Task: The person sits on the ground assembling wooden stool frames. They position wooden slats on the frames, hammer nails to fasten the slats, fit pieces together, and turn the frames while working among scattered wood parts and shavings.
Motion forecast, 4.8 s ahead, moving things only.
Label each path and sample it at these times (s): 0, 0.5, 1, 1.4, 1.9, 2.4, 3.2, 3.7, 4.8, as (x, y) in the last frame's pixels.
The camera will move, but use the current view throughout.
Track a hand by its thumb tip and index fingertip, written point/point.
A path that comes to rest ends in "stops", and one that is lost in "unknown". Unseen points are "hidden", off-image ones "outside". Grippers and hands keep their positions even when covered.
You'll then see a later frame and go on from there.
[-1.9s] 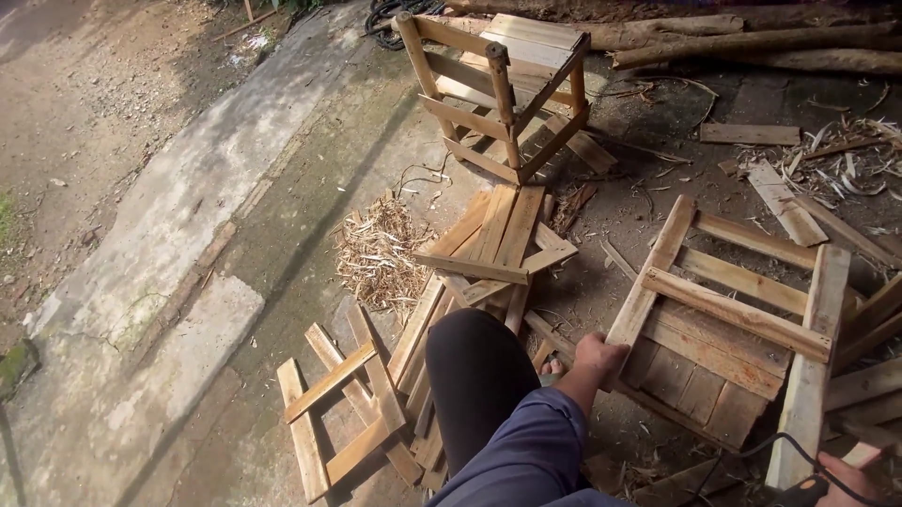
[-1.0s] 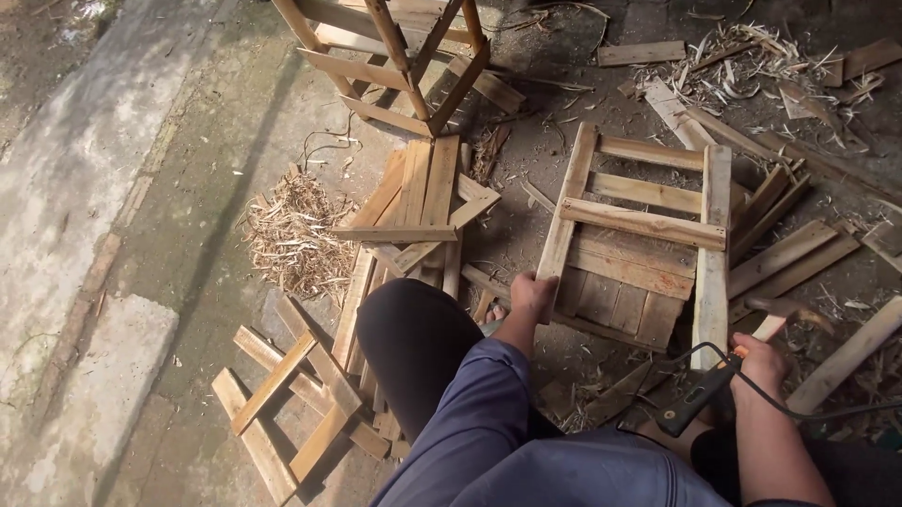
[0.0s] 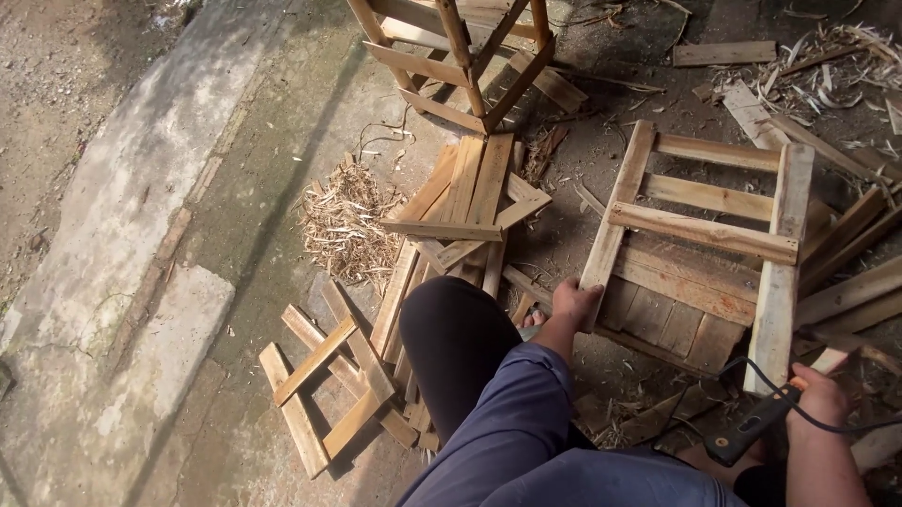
ladder-shaped wooden frame: (702, 234) (709, 219) (716, 215) (715, 215) (722, 219) (726, 224) (693, 210) (675, 205) (675, 202)
claw hammer: (795, 390) (803, 391) (804, 405) (792, 399) (787, 403) (785, 409) (869, 374) (683, 341) (696, 309)
left hand: (595, 288)/(584, 283) (582, 273)/(587, 271) (602, 278)/(596, 274) (604, 282)/(592, 276) (609, 306)/(601, 298) (606, 309)/(598, 296) (626, 319)/(600, 280) (629, 325)/(588, 285) (628, 308)/(609, 309)
right hand: (804, 367)/(800, 366) (820, 370)/(820, 370) (820, 386)/(822, 388) (801, 386)/(795, 384) (799, 388)/(795, 391) (784, 385)/(800, 401) (880, 355)/outside (668, 309)/(666, 308) (684, 311)/(696, 290)

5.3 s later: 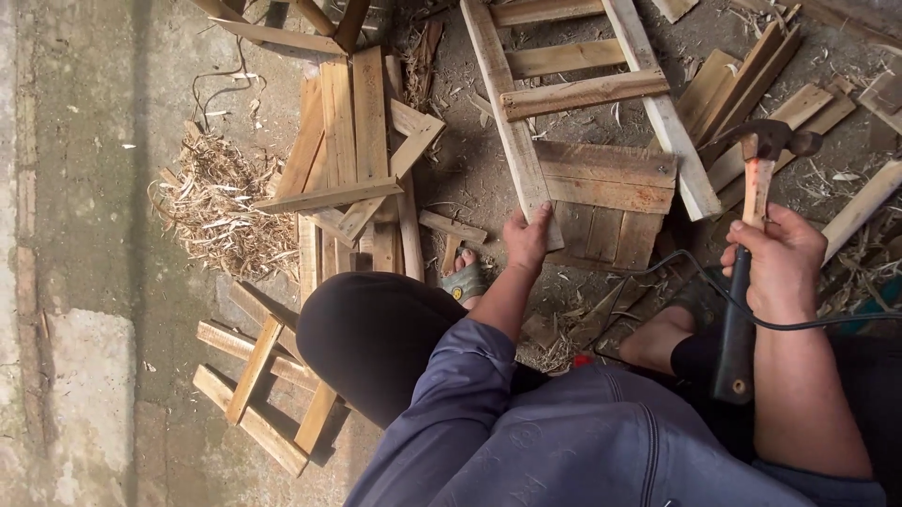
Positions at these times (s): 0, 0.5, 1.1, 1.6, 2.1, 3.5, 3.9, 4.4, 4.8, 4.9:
ladder-shaped wooden frame: (584, 94) (632, 102) (620, 141) (648, 162) (639, 163) (656, 145) (655, 149) (649, 143) stops
claw hammer: (748, 246) (765, 252) (740, 251) (778, 246) (756, 265) (586, 277) (599, 281) (569, 250) (573, 243) (574, 251)
left hand: (545, 207)/(547, 209) (554, 217)/(559, 218) (543, 245)/(548, 248) (543, 248)/(545, 253) (547, 259)/(533, 267) (555, 275)/(550, 279) (555, 278)/(548, 282) (549, 263)/(543, 274) (542, 260)/(534, 275) (544, 260)/(535, 275)
right hand: (737, 228)/(749, 206) (756, 234)/(768, 205) (724, 235)/(734, 205) (771, 222)/(777, 196) (751, 243)/(754, 224) (581, 289)/(577, 249) (591, 276)/(577, 275) (618, 263)/(577, 251) (573, 261)/(574, 242) (575, 277)/(577, 258)

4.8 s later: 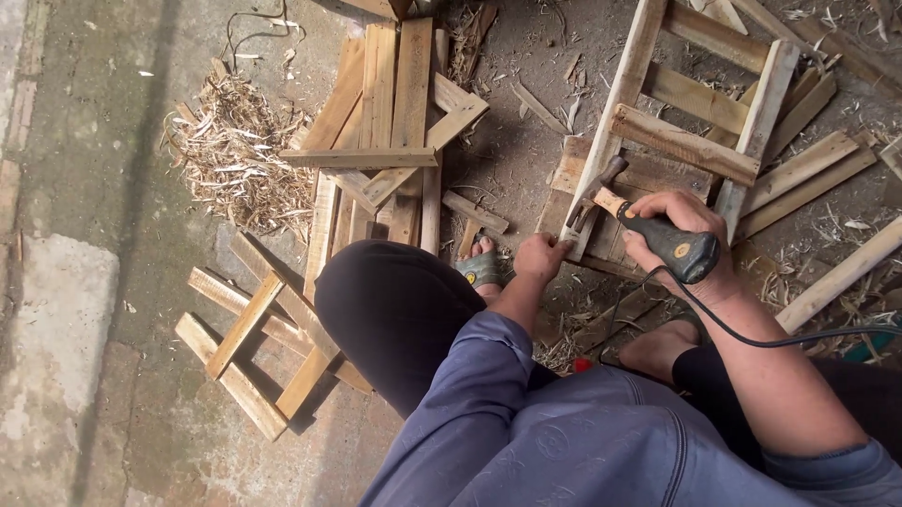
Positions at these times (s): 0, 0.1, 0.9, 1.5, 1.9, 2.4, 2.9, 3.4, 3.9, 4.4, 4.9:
ladder-shaped wooden frame: (684, 142) (688, 142) (687, 128) (687, 128) (687, 128) (687, 128) (687, 128) (687, 128) (687, 128) (657, 143) (646, 149)
claw hammer: (637, 223) (637, 231) (654, 221) (635, 192) (627, 179) (642, 227) (629, 246) (622, 241) (633, 236) (599, 244) (569, 251)
short wooden slat: (620, 315) (620, 315) hidden hidden hidden (508, 203) (541, 149) (560, 161) (554, 169) (524, 173) (524, 173)
left hand: (570, 242)/(558, 256) (573, 242)/(558, 256) (564, 299)/(556, 297) (596, 295)/(588, 290) (594, 311)/(585, 301) (492, 213)/(493, 205) (549, 165)/(562, 131) (556, 178)/(568, 156) (549, 176)/(555, 152) (575, 267)/(538, 251) (556, 251)/(540, 240)
right hand: (632, 241)/(640, 221) (632, 258)/(639, 239) (642, 249)/(648, 243) (626, 227)/(629, 226) (617, 216)/(614, 186) (632, 258)/(641, 216) (625, 292)/(620, 265) (612, 277)/(612, 260) (622, 259)/(628, 245) (569, 261)/(588, 254) (564, 304)/(563, 249)

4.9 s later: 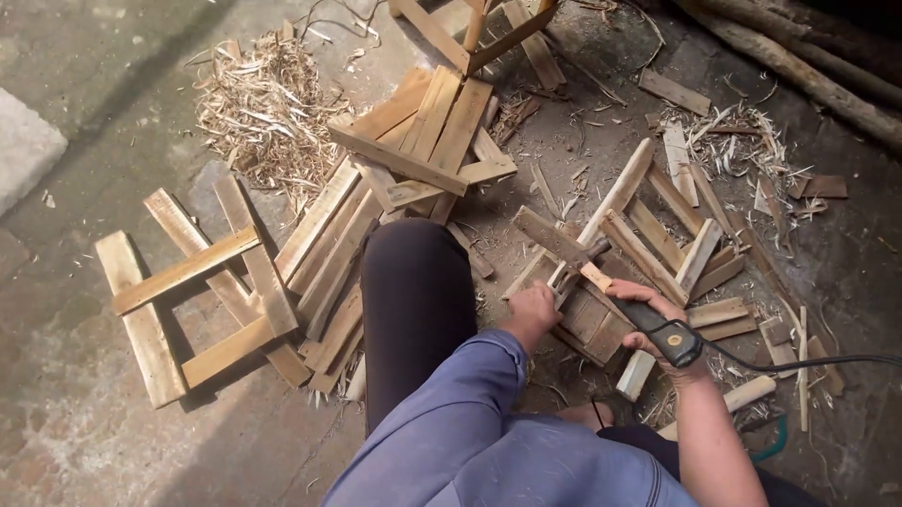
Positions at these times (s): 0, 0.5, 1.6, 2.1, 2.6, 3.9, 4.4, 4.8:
ladder-shaped wooden frame: (644, 253) (636, 248) (657, 242) (659, 252) (653, 242) (674, 245) stops
claw hammer: (624, 300) (610, 277) (607, 263) (677, 294) (723, 301) (821, 322) (703, 314) (658, 364)
left hand: (553, 310)/(540, 296) (546, 302)/(534, 294) (579, 284)/(539, 261) (575, 283)/(540, 261) (578, 286)/(545, 244) (647, 308)/(641, 315) (605, 265)/(610, 262) (641, 290)/(643, 281)
right hand: (611, 343)/(614, 298) (631, 292)/(644, 281) (596, 289)/(606, 289) (788, 293)/(776, 305) (839, 309)/(832, 325) (870, 395)/(843, 376) (771, 439)/(734, 399) (654, 438)/(649, 400)

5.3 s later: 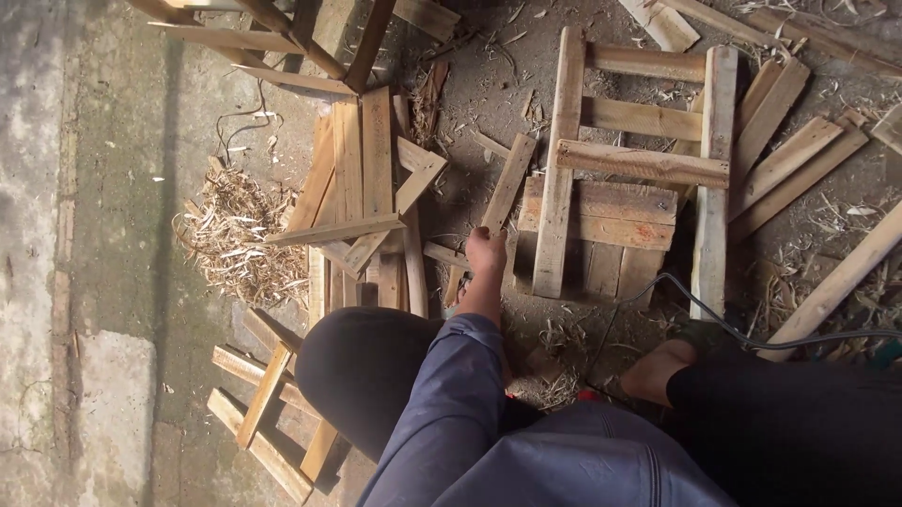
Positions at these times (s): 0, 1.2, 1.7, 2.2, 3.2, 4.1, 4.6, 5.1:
ladder-shaped wooden frame: (641, 163) (641, 163) (641, 163) (641, 163) (641, 163) (641, 163) (616, 151) (610, 167)
short wooden slat: (507, 186) (535, 119) (583, 199) (503, 119) stops
left hand: (504, 232)/(487, 232) (497, 191)/(502, 177) (524, 214)/(526, 202) (539, 229)/(514, 211) (367, 155)/(350, 132) (388, 172)/(372, 133) (401, 176)/(387, 133) (406, 188)/(391, 142)

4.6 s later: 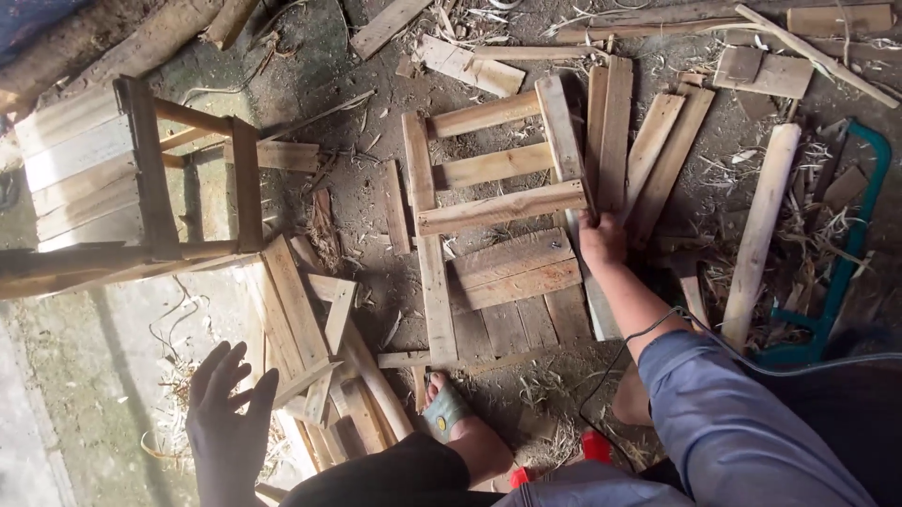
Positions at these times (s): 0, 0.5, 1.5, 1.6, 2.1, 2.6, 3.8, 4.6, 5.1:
long wooden slat: (650, 152) (670, 143) (508, 183) (467, 294) (501, 383) (517, 363) (519, 347) (529, 336) (533, 350)
left hand: (273, 382)/(245, 350) (289, 382)/(259, 348) (328, 377)/(317, 339) (351, 360)/(349, 322) (416, 351)/(421, 343) (440, 350)/(436, 341) (439, 339)/(438, 333) (444, 343)/(446, 351) (432, 336)/(442, 350)
right hand: (587, 209)/(593, 228) (624, 192)/(634, 198) (566, 233)/(567, 196) (547, 280)/(531, 239) (599, 340)/(596, 306) (613, 308)/(613, 294) (612, 303)/(616, 280) (627, 278)/(630, 274) (643, 275)/(641, 274)

